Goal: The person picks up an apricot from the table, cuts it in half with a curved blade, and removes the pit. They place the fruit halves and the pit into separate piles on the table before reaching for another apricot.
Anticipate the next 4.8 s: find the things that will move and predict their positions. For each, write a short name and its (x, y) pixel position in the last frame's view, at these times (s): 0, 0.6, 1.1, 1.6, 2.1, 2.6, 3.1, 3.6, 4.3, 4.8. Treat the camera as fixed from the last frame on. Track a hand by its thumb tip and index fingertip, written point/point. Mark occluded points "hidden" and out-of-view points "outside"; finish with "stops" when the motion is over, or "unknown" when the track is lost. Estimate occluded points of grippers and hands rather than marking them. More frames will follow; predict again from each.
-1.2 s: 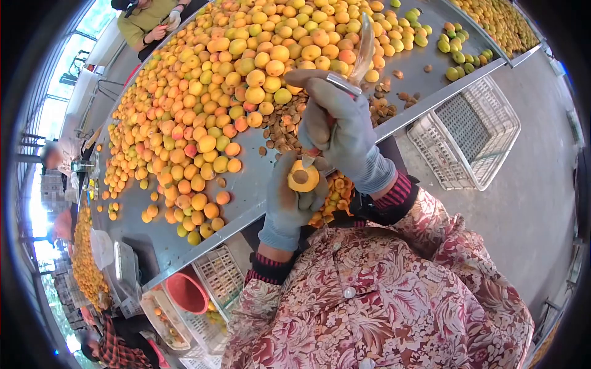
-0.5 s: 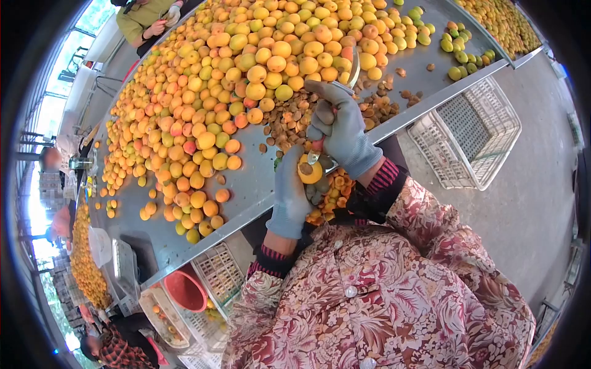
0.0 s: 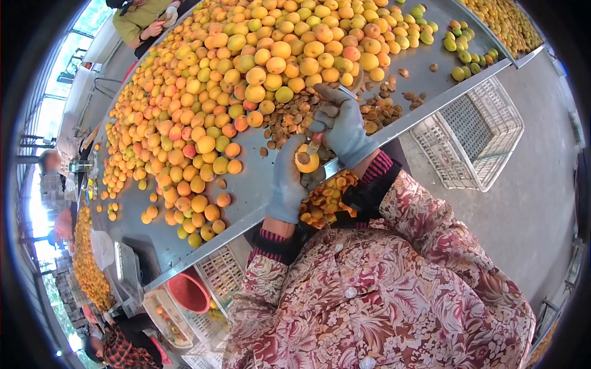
curved knife with red handle: (344, 98) (339, 89) (339, 88) (333, 91) (340, 81) (343, 90) (332, 93) (338, 89) (335, 89) (334, 95)
left hand: (292, 141)/(306, 143) (292, 134)/(307, 132) (306, 134)/(316, 131) (297, 133)/(314, 130) (300, 134)/(321, 139) (292, 133)/(308, 136) (302, 151)/(305, 144) (296, 135)/(305, 138) (302, 141)/(303, 134) (288, 141)/(299, 137)
right hand: (326, 93)/(313, 89) (313, 86)/(300, 80) (312, 84)/(304, 77) (312, 85)/(298, 86) (314, 74)/(303, 72) (313, 81)/(305, 78) (308, 85)/(307, 87) (314, 79)/(307, 77) (311, 78)/(300, 75) (315, 84)/(301, 80)

